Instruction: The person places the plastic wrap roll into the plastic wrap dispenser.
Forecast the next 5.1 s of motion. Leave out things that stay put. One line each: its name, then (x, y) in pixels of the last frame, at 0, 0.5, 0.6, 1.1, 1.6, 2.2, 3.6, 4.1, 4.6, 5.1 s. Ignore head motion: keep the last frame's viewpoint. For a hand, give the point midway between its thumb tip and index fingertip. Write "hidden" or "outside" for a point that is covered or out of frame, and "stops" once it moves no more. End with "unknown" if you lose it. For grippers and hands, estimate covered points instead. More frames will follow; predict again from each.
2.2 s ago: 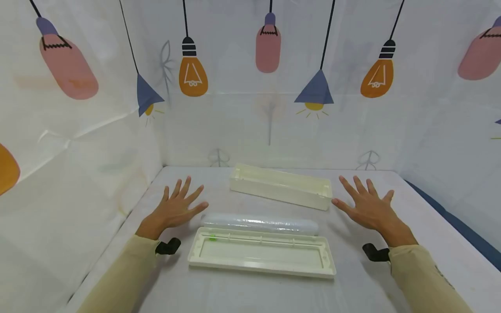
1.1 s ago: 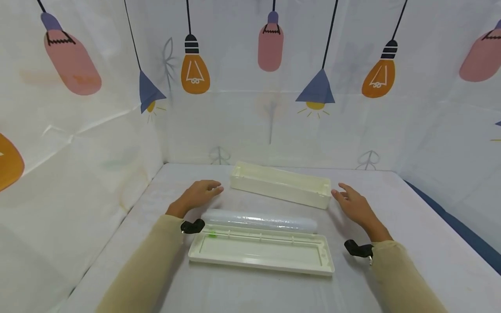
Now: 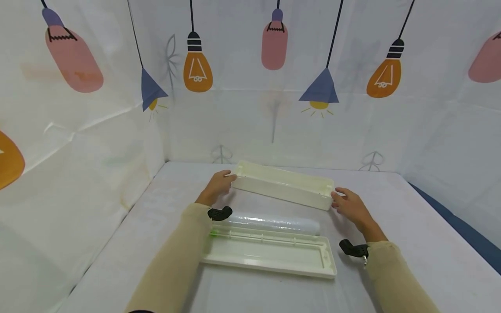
cream plastic dispenser box base: (283, 186) (283, 187) (283, 187) (279, 186) (279, 187) (276, 188) (268, 192) (265, 194) stops
left hand: (233, 175) (234, 176) (233, 176) (229, 177) (229, 177) (227, 181) (216, 184) (214, 188) (212, 190) (211, 191)
right hand: (337, 192) (332, 193) (332, 194) (331, 191) (331, 190) (329, 191) (321, 193) (318, 195) (317, 197) (316, 198)

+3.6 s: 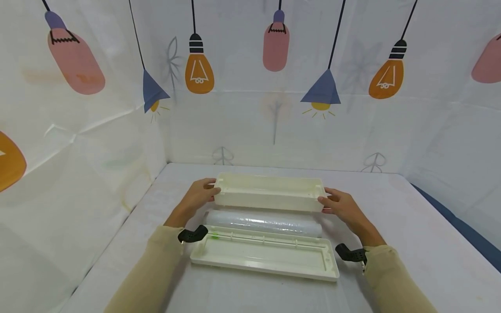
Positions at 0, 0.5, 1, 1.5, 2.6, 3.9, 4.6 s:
left hand: (217, 186) (215, 189) (213, 191) (213, 193) (205, 201) (206, 217) (207, 216)
right hand: (323, 195) (320, 196) (318, 198) (318, 200) (327, 216) (318, 229) (319, 228)

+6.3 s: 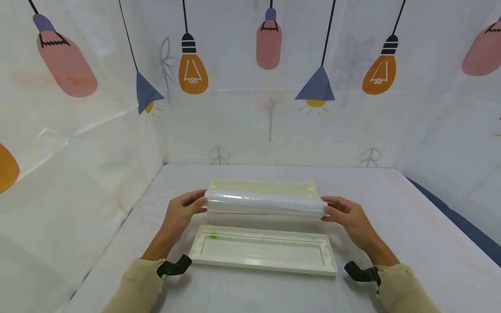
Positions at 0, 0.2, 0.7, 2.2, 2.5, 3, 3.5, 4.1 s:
roll of clear plastic wrap: (265, 203) (266, 202) (266, 199) (266, 184) stops
left hand: (206, 196) (207, 195) (207, 191) (212, 181) stops
right hand: (325, 205) (327, 205) (325, 202) (321, 187) (319, 185) stops

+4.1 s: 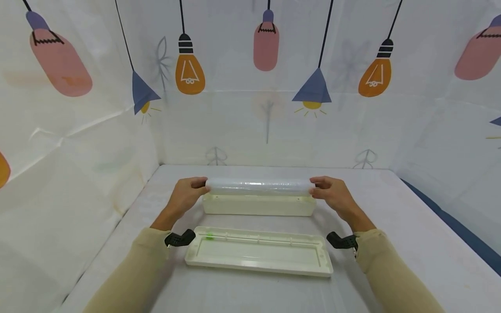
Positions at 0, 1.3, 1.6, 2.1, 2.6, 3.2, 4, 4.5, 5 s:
right hand: (312, 187) (308, 189) (307, 189) (307, 188) (307, 188) (308, 191) (313, 191) (314, 190) (319, 196)

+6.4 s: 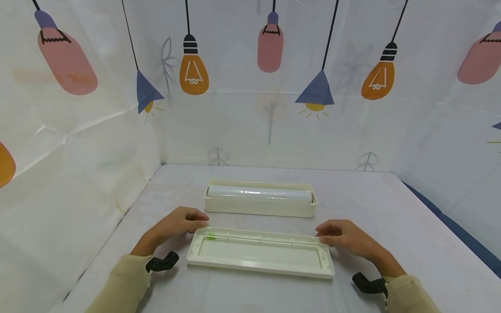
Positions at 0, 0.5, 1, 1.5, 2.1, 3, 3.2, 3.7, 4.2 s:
cream dispenser lid with green label: (261, 252) (260, 252) (262, 247) (263, 240) (265, 236) (270, 231) (270, 229) (269, 225) (267, 219)
left hand: (206, 225) (206, 228) (207, 224) (208, 216) (210, 216) (211, 215) (211, 213) (211, 208) (209, 201)
right hand: (320, 238) (320, 241) (321, 236) (321, 228) (325, 222) (331, 214) (331, 212) (332, 207) (329, 206)

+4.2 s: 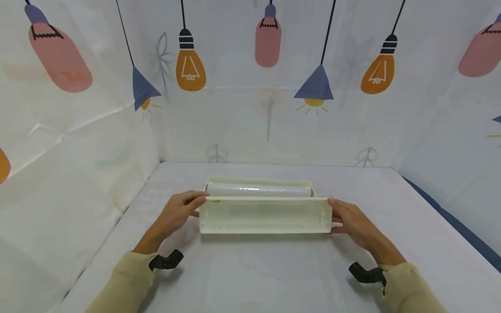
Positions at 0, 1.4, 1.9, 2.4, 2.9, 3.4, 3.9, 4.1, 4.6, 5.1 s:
cream dispenser lid with green label: (265, 216) (268, 185) (264, 180) (264, 183) stops
left hand: (207, 199) (204, 177) (202, 175) (206, 180) (207, 186) stops
right hand: (328, 202) (335, 178) (329, 178) (322, 185) (312, 191) (312, 191) (311, 191) (311, 193) (312, 191) (313, 188)

